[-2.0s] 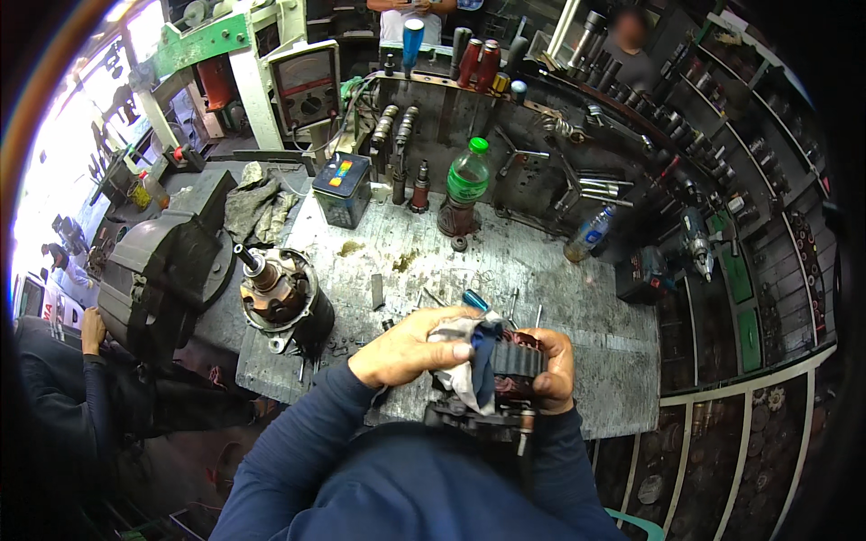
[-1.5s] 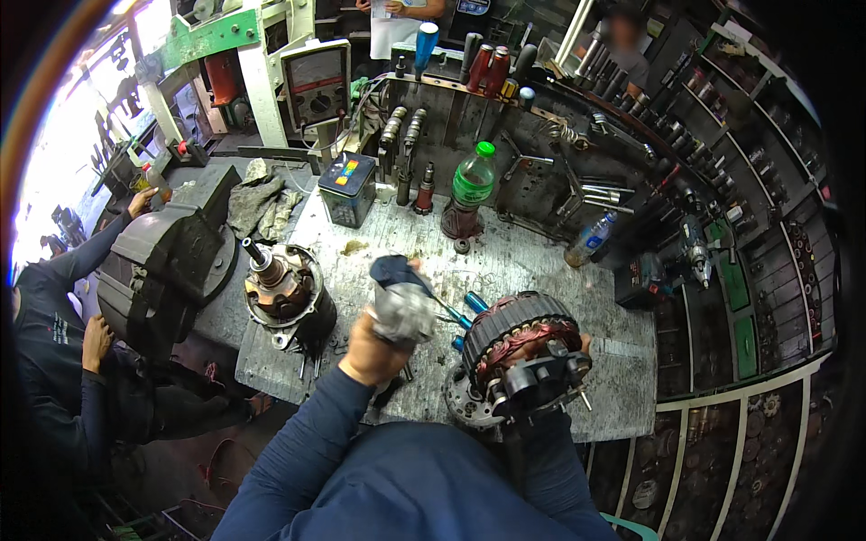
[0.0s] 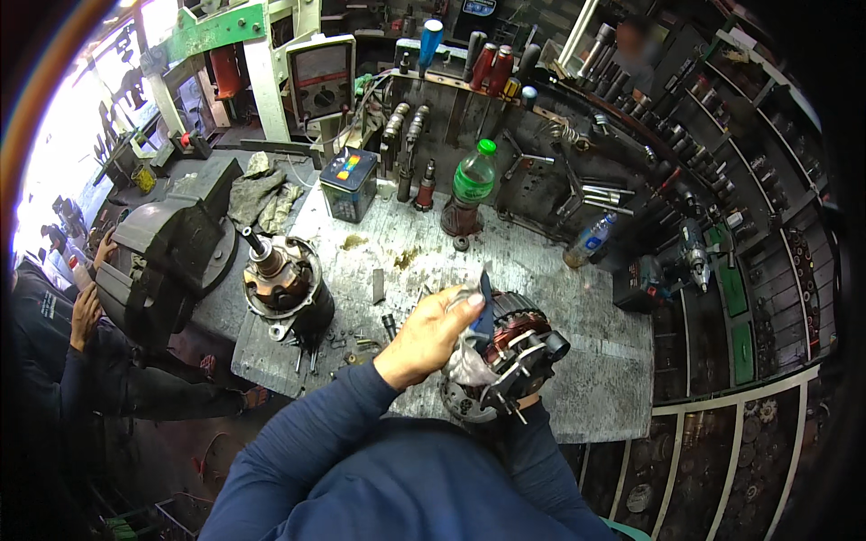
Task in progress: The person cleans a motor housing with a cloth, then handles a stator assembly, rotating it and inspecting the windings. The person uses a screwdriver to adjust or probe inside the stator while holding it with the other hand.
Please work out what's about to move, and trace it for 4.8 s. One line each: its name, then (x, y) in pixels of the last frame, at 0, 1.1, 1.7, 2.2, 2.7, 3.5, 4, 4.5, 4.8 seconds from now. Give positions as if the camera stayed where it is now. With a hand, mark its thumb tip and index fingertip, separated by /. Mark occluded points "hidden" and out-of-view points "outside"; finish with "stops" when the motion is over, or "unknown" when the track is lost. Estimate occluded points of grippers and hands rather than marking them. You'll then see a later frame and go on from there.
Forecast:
stator assembly with red copper windings: (514, 344) (470, 356) (497, 329) (479, 352) (482, 364) (468, 330) (464, 340) (458, 328) (462, 327)
white and blue wiping cloth: (472, 338) (417, 321) (449, 332) (469, 301) (495, 336) (488, 357) (450, 308) (465, 346) (472, 355)
left hand: (478, 298)/(491, 305) (424, 290)/(448, 294) (455, 319)/(455, 287) (469, 330)/(455, 249) (465, 370)/(477, 307) (451, 378)/(471, 341) (432, 322)/(433, 281) (452, 389)/(457, 329) (448, 389)/(450, 334)
right hand: (537, 325)/(503, 322) (522, 306)/(479, 301) (469, 327)/(484, 300) (516, 313)/(482, 302) (505, 311)/(467, 296) (515, 315)/(481, 299) (505, 312)/(474, 297) (504, 314)/(472, 303) (506, 316)/(477, 307)

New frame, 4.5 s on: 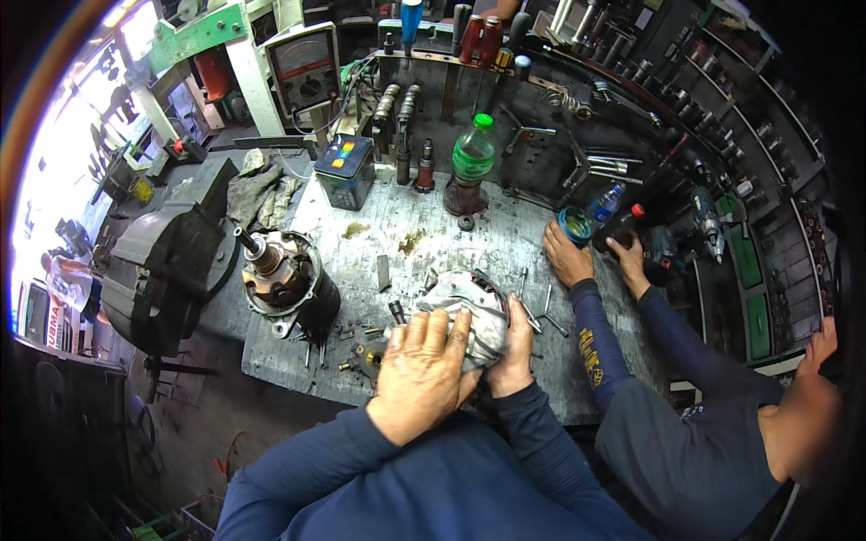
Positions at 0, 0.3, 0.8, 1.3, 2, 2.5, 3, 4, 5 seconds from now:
stator assembly with red copper windings: (467, 311) (471, 310) (469, 310) (468, 310) (483, 344) (491, 354) (549, 334) (571, 368) (586, 385)
white and blue wiping cloth: (474, 331) (481, 340) (457, 336) (453, 353) (447, 309) (464, 334) (395, 227) (375, 241) (375, 241)
blue-handled screwdriver: hidden hidden hidden hidden hidden hidden (479, 334) (479, 334) (516, 324)
left hand: (462, 376)/(464, 313) (459, 375)/(457, 319) (442, 362)/(444, 322) (427, 370)/(442, 341) (460, 289)/(473, 293) (488, 307)/(472, 304) (402, 242)/(367, 205) (416, 388)/(406, 376) (494, 334)/(508, 314)
right hand: (514, 294)/(480, 284) (516, 296)/(485, 288) (521, 291)/(490, 283) (520, 288)/(500, 304) (516, 311)/(498, 322) (498, 319)/(492, 334) (600, 314)/(574, 301) (603, 356)/(583, 343) (629, 386)/(606, 367)

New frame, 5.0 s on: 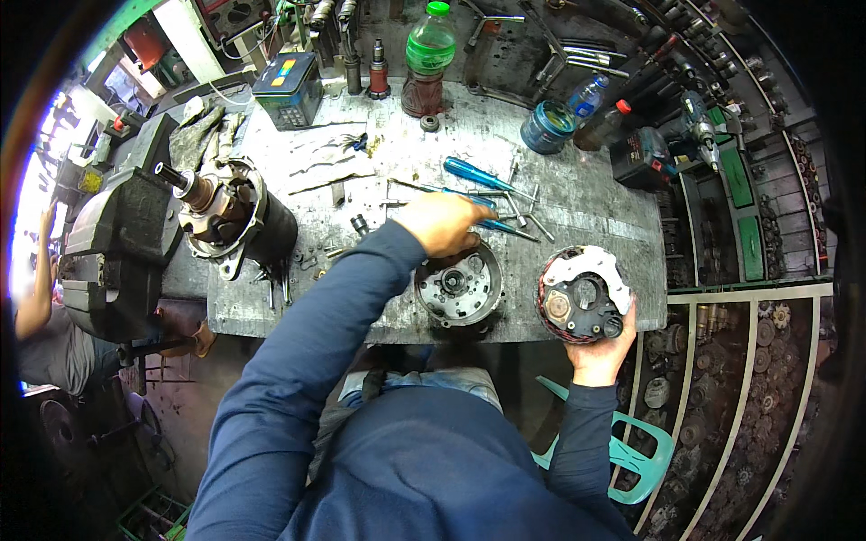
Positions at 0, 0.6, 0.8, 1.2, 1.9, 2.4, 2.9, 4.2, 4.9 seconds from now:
stator assembly with red copper windings: (583, 293) (559, 234) (532, 239) (475, 277) (497, 272) (578, 260) (594, 286) (560, 288) (501, 285)
round grey metal end housing: (457, 284) (457, 284) (457, 284) (457, 284) (457, 284) (457, 284) (459, 278) (458, 251) (458, 251)
blue-handled screwdriver: (498, 226) (481, 210) stops
left hand: (474, 241)/(488, 217) (413, 332)/(408, 315) (431, 299)/(425, 275) (448, 292)/(413, 241) (467, 268)/(445, 214) (429, 305)/(379, 283) (419, 294)/(412, 260) (404, 307)/(389, 285) (403, 278)/(394, 258)
right hand: (632, 294)/(604, 273) (593, 237)/(576, 221) (528, 302)/(549, 252) (497, 330)/(500, 329) (520, 246)/(515, 213) (595, 258)/(576, 244) (599, 295)/(570, 290) (582, 281)/(569, 262) (533, 262)/(529, 238)

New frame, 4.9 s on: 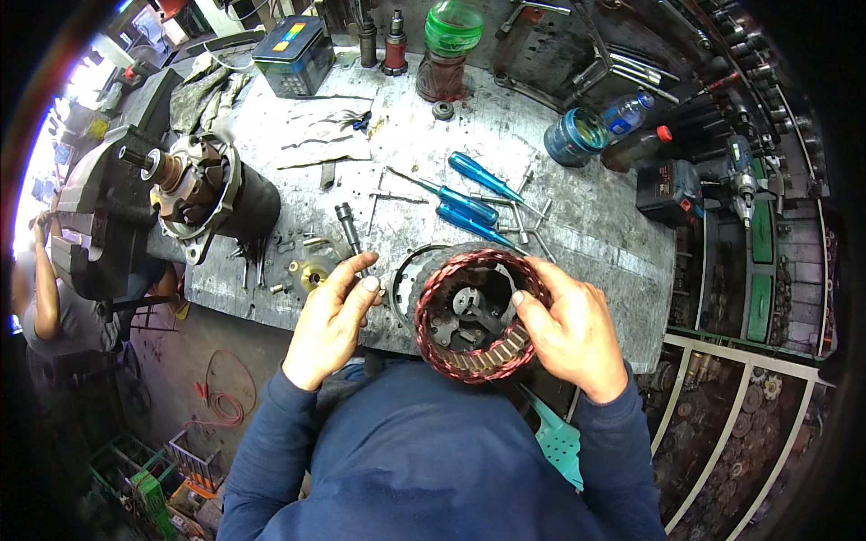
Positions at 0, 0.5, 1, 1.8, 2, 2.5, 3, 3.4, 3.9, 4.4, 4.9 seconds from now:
stator assembly with red copper windings: (480, 314) (459, 282) (453, 298) (449, 302) (449, 300) (446, 296) (444, 297) (443, 296) (438, 301) (439, 307) (438, 330)
round grey metal end housing: (417, 284) (417, 284) (417, 284) (417, 284) (417, 284) (417, 284) (417, 284) (417, 284) (417, 284) (417, 284) (443, 285)
left hand: (375, 285)/(373, 258) (419, 292)/(398, 235) (412, 306)/(400, 245) (407, 319)/(396, 260) (413, 317)/(394, 257) (414, 317)/(387, 261) (407, 318)/(379, 268) (407, 319)/(374, 274) (403, 317)/(374, 278) (402, 301)/(375, 275) (423, 266)/(419, 272)
right hand: (522, 297)/(525, 266) (494, 276)/(487, 260) (489, 292)/(498, 270) (485, 289)/(494, 265) (482, 285)/(492, 261) (478, 280)/(485, 258) (475, 281)/(479, 253) (474, 280)/(476, 253) (472, 286)/(478, 256) (472, 297)/(484, 266) (471, 314)/(476, 275)

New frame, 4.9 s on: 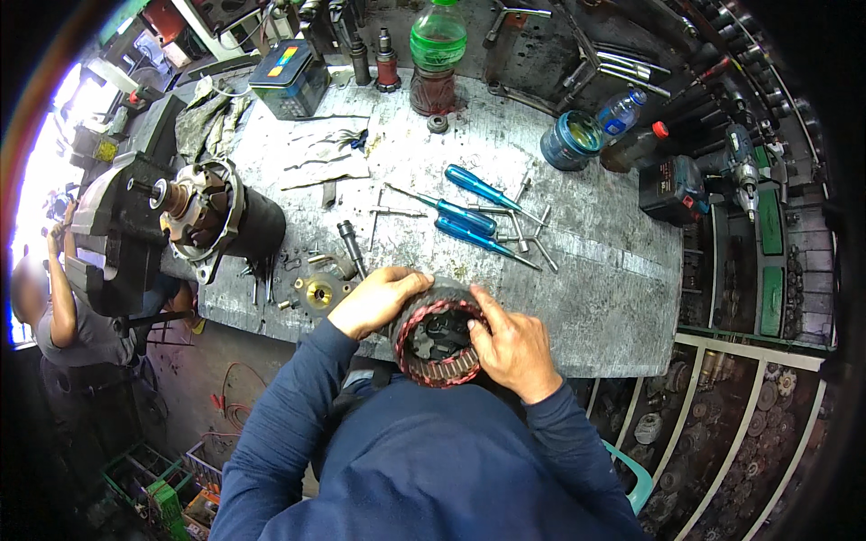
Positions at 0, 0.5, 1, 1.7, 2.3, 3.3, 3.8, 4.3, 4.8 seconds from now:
stator assembly with red copper windings: (441, 341) (449, 349) (456, 347) (444, 345) (451, 331) (431, 277) (446, 282) (408, 295) (398, 310)
round grey metal end housing: (436, 298) (438, 302) (432, 306) (433, 300) (429, 285) (437, 336) (473, 338) (451, 308) (408, 290)
left hand: (424, 278)/(423, 284) (424, 293)/(425, 291) (427, 306)/(434, 298) (429, 309)/(422, 290) (440, 369)/(402, 273) (378, 266)/(412, 250) (410, 284)/(412, 261) (429, 309)/(413, 268) (331, 272)/(360, 262)
right hand: (471, 324)/(476, 286) (484, 336)/(484, 292) (455, 360)/(494, 291) (424, 378)/(459, 300) (445, 387)/(492, 282) (531, 258)/(467, 231) (507, 250)/(460, 247) (481, 239)/(442, 246) (481, 312)/(480, 286)

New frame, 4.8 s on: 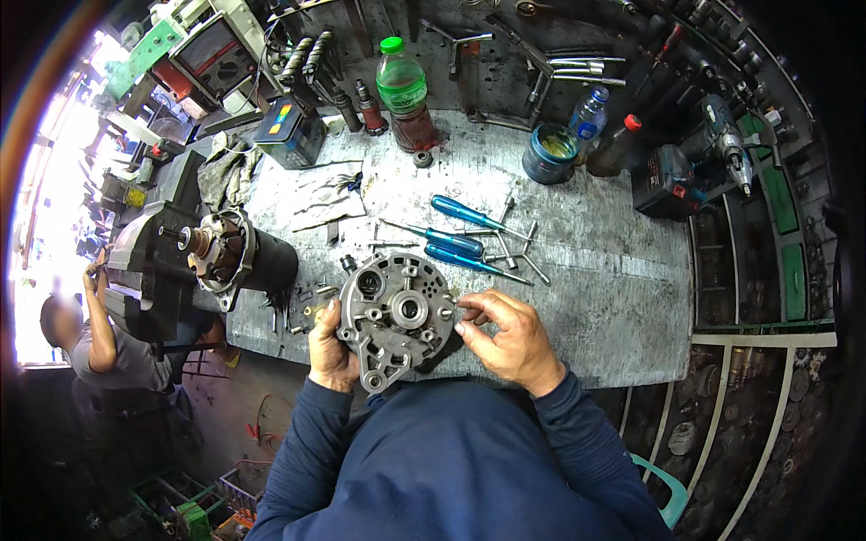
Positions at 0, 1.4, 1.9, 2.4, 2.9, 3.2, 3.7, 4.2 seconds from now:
stator assembly with red copper windings: (395, 331) (407, 344) (391, 288) (419, 316) (422, 319) (429, 324) (451, 324) (429, 339)
round grey metal end housing: (398, 311) (400, 336) (427, 324) (424, 322) (423, 322) (427, 327) (409, 332) (394, 347)
left hand: (333, 300)/(359, 290) (332, 313)/(384, 301) (425, 341)/(394, 323) (430, 355)/(418, 357) (448, 369)/(434, 354) (403, 337)/(361, 301) (412, 404)/(399, 356) (360, 382)/(357, 368)
right hand: (462, 326)/(460, 302) (445, 380)/(445, 294) (497, 332)/(512, 288) (492, 343)/(503, 308) (457, 330)/(474, 297) (454, 338)/(461, 297) (473, 302)/(436, 279) (439, 307)/(395, 301)

